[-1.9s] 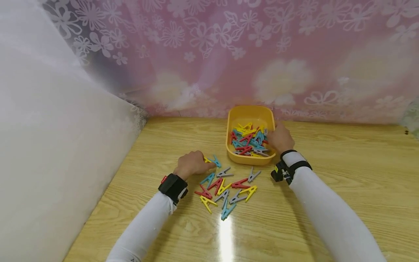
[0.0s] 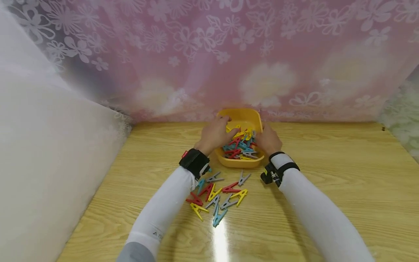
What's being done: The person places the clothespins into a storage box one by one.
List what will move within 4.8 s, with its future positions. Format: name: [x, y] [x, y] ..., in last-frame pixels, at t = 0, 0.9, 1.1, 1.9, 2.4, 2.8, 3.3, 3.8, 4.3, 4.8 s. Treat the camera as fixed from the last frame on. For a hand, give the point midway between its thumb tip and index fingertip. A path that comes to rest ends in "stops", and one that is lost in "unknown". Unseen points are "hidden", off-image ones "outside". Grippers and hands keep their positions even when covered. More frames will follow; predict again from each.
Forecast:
blue clothespin: [205, 167] [205, 167] [205, 168] [206, 139] hidden hidden hidden hidden hidden hidden
blue clothespin: [200, 186] [200, 186] [200, 186] [200, 186] [200, 186] [200, 186] [200, 186] [198, 186] [197, 185] [198, 160]
left hand: [236, 127] [207, 158] [205, 164] [205, 144] [229, 128] [212, 146] [199, 182] [200, 191] [196, 189] [198, 165]

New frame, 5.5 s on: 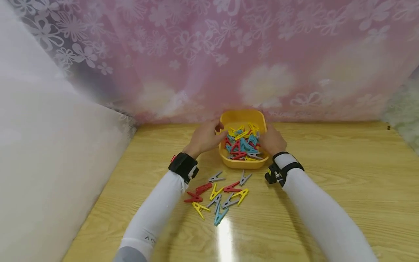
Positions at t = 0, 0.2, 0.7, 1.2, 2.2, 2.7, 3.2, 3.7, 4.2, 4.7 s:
red clothespin: [194, 198] [194, 198] [194, 198] [194, 198] [225, 143] hidden hidden hidden hidden hidden
red clothespin: [204, 188] [204, 188] [204, 188] [204, 188] [204, 188] [204, 188] [204, 188] [204, 188] [201, 188] [203, 149]
left hand: [228, 132] [216, 144] [193, 181] [195, 195] [223, 148] [227, 132] [207, 164] [201, 183] [201, 188] [203, 152]

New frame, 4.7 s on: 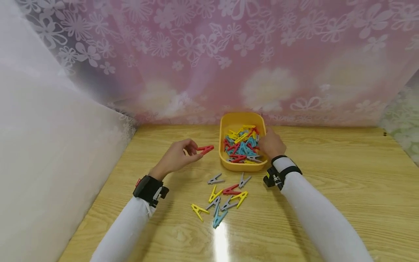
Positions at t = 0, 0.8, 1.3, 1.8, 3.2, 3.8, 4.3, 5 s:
left hand: [203, 154] [224, 135] [219, 164] [224, 180] [232, 135] [214, 164] [211, 202] [207, 220]

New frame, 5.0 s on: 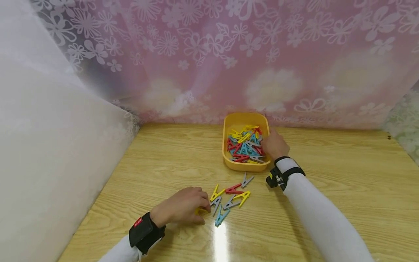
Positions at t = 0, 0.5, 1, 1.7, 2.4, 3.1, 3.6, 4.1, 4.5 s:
yellow clothespin: [216, 194] [216, 194] [216, 194] [216, 194] [214, 194] [212, 165] [235, 126] hidden hidden
left hand: [210, 218] [205, 211] [236, 142] [222, 152] [222, 189] [217, 166] [240, 130] [242, 131] [230, 151]

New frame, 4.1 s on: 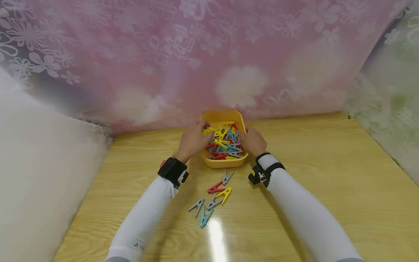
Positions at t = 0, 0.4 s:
left hand: [216, 130] [206, 152]

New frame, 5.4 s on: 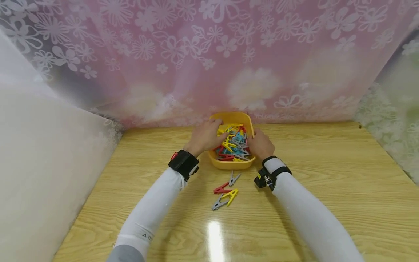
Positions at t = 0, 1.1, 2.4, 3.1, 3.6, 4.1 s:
gray clothespin: [219, 204] [219, 204] [216, 184] hidden hidden hidden
left hand: [228, 129] [219, 183] [222, 187] [230, 129] [227, 155] [225, 196]

